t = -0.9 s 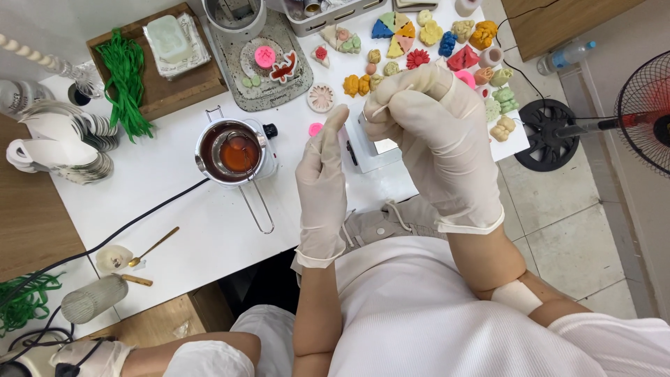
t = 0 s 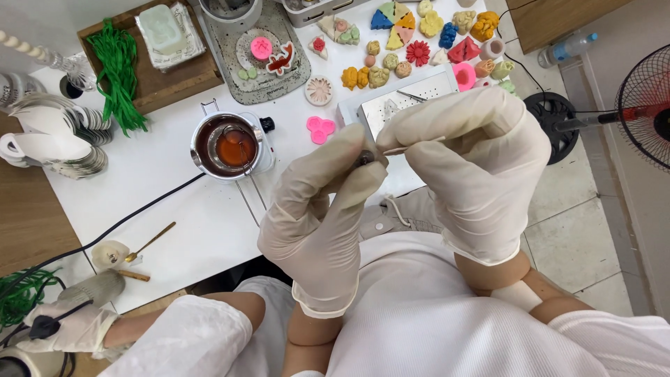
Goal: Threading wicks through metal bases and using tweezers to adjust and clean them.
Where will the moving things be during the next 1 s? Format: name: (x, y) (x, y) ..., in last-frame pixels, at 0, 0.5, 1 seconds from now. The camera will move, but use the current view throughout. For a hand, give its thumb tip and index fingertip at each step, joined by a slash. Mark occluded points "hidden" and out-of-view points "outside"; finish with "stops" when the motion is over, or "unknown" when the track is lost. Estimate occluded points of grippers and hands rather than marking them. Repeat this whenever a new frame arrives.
thin white candle wick: (399, 150) (384, 150) (384, 150)
left hand: (372, 173)/(348, 150) (373, 165)/(344, 132) (368, 166)/(352, 133)
right hand: (416, 146)/(430, 133) (398, 144)/(410, 127) (397, 140)/(415, 130)

